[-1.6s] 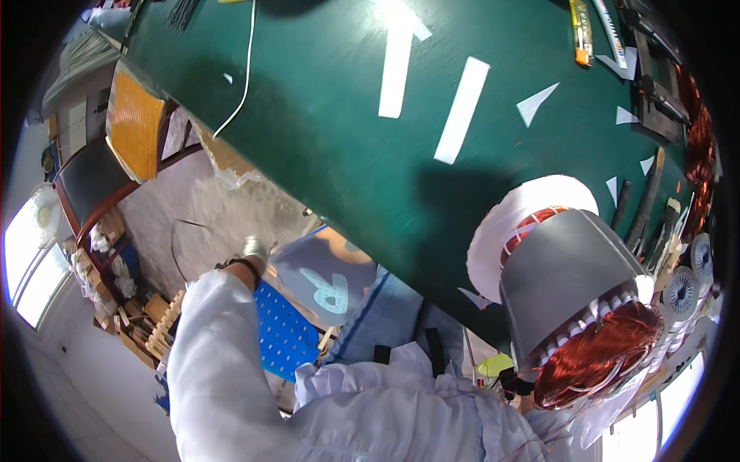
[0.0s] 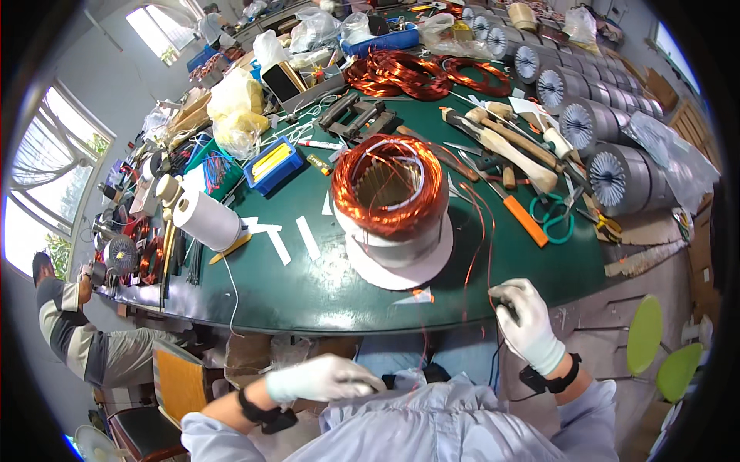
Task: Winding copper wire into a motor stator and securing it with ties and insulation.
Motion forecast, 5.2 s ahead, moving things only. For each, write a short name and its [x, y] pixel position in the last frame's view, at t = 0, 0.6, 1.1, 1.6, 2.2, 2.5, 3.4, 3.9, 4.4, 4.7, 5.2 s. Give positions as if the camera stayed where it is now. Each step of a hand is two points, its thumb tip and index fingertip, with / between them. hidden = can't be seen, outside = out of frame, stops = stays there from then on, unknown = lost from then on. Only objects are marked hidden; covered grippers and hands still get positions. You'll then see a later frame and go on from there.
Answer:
motor stator with copper windings: [391, 202] [391, 202] [391, 202] [395, 202] [380, 221] [390, 216] stops
long curved metal tool: hidden hidden hidden hidden hidden hidden [512, 221] [505, 226] [527, 240] [483, 292] [464, 284]
small white insulation paper piece: [341, 152] [341, 152] [341, 152] [341, 152] [341, 152] [341, 152] [341, 152] [321, 175] [287, 219] [370, 309] [435, 311]
left hand: [367, 384]/[372, 375] [466, 206]/[470, 190] [141, 83]/[157, 84] [353, 200]/[365, 195] [351, 221]/[359, 211] [347, 225]/[351, 213] [328, 229]/[328, 216] [346, 146]/[348, 140] [284, 210]/[296, 200] [362, 296]/[374, 273] [422, 303]/[425, 278]
right hand: [504, 308]/[496, 295] [544, 380]/[536, 374] [534, 327]/[528, 314] [441, 186]/[425, 190] [462, 208]/[467, 197] [472, 208]/[480, 206] [527, 237]/[527, 245] [521, 251]/[518, 254] [528, 258]/[520, 263] [465, 319]/[461, 305] [447, 315]/[443, 319]

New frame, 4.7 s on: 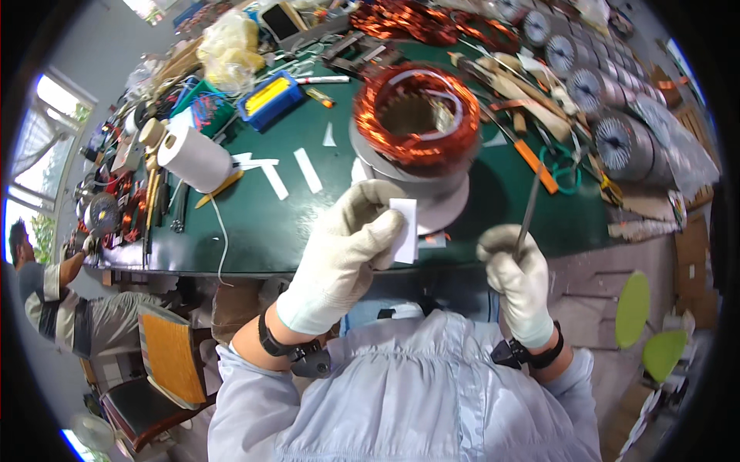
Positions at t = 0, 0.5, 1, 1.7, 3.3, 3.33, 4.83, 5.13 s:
motor stator with copper windings: [414, 129] [414, 129] [419, 128] [410, 128] [416, 124] [416, 123] [434, 147] [438, 150]
long curved metal tool: [530, 210] [492, 207] [543, 200] hidden [539, 211] [540, 208] [529, 198] [521, 190]
small white insulation paper piece: [402, 229] [462, 240] [461, 183] [462, 163] [468, 152] [468, 151] hidden hidden
thin black-handled tool: hidden hidden hidden [449, 123] hidden hidden [358, 93] [358, 93]
left hand: [396, 212]/[400, 193] [452, 230]/[448, 206] [421, 191]/[438, 192] [432, 189]/[446, 173] [435, 171]/[449, 161] [433, 170]/[447, 160] [443, 93]/[457, 78] [442, 90]/[455, 78]
right hand: [490, 253]/[485, 239] [472, 248]/[465, 254] [540, 245]/[523, 223] [483, 174]/[479, 143] [610, 281]/[596, 243] [610, 277]/[596, 236] [535, 213]/[528, 219] [523, 240]/[520, 236]

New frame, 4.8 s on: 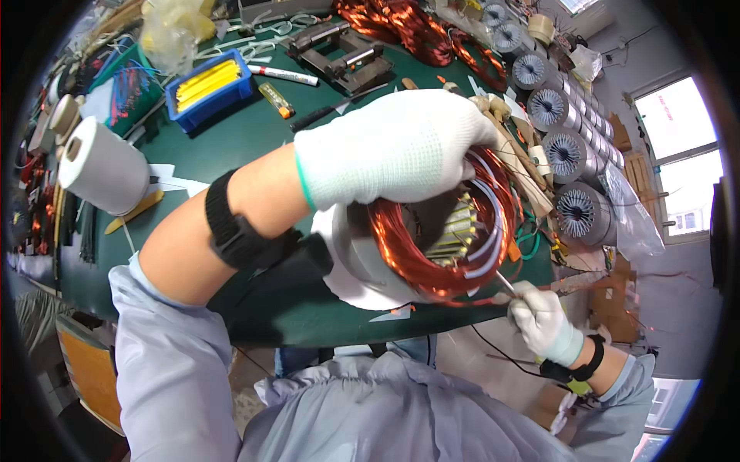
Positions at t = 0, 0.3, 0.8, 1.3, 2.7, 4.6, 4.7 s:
motor stator with copper windings: [430, 225] [446, 246] [477, 251] [426, 209] [467, 245] [397, 214] [396, 213]
long curved metal tool: [506, 285] [500, 274] [488, 256] [511, 318] [476, 286] [458, 323] [460, 323]
small white insulation paper piece: hidden hidden [511, 301] [412, 275] [449, 284] [401, 272] [405, 273]
left hand: [465, 166]/[481, 147] [469, 167]/[484, 152] [453, 248]/[488, 196] [363, 287]/[393, 276] [436, 210]/[486, 152] [384, 296]/[402, 293] [386, 296]/[408, 295]
right hand: [512, 304]/[501, 303] [486, 313]/[481, 304] [499, 279]/[497, 264] [525, 356]/[523, 330] [491, 317]/[477, 306] [503, 360]/[489, 340] [504, 361]/[492, 340]

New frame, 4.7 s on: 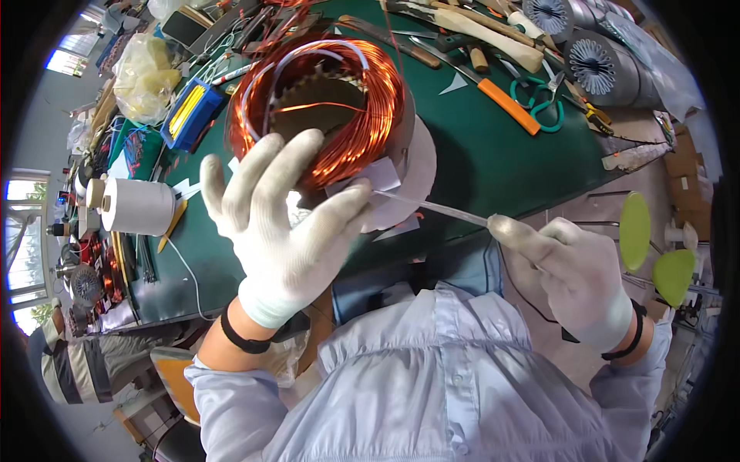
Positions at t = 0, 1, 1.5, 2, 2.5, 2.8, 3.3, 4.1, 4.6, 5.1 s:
motor stator with copper windings: [321, 119] [336, 131] [352, 148] [376, 186] [320, 118] [337, 127] [341, 125] [347, 135] [354, 130] [342, 117]
long curved metal tool: [457, 214] [468, 172] [486, 178] [474, 163] [463, 147] [507, 208] [465, 189] [474, 202] [478, 177] [482, 152]
small white insulation paper piece: [377, 176] [448, 151] [456, 168] [418, 180] [378, 194] [355, 202] [425, 168] [443, 212] stops
left hand: [351, 202]/[352, 189] [409, 163]/[421, 156] [358, 65]/[391, 35] [376, 95]/[406, 63] [394, 173]/[406, 167] [317, 224]/[320, 207] [392, 198]/[394, 190] [369, 81]/[399, 47] [365, 87]/[385, 46] [423, 184]/[431, 166]
right hand: [543, 258]/[500, 225] [526, 203]/[484, 172] [518, 200]/[491, 197] [497, 221]/[490, 216] [497, 164]/[485, 158] [559, 248]/[534, 216] [523, 225]/[484, 186] [493, 231]/[478, 213] [484, 215]/[473, 201] [515, 177]/[501, 159]

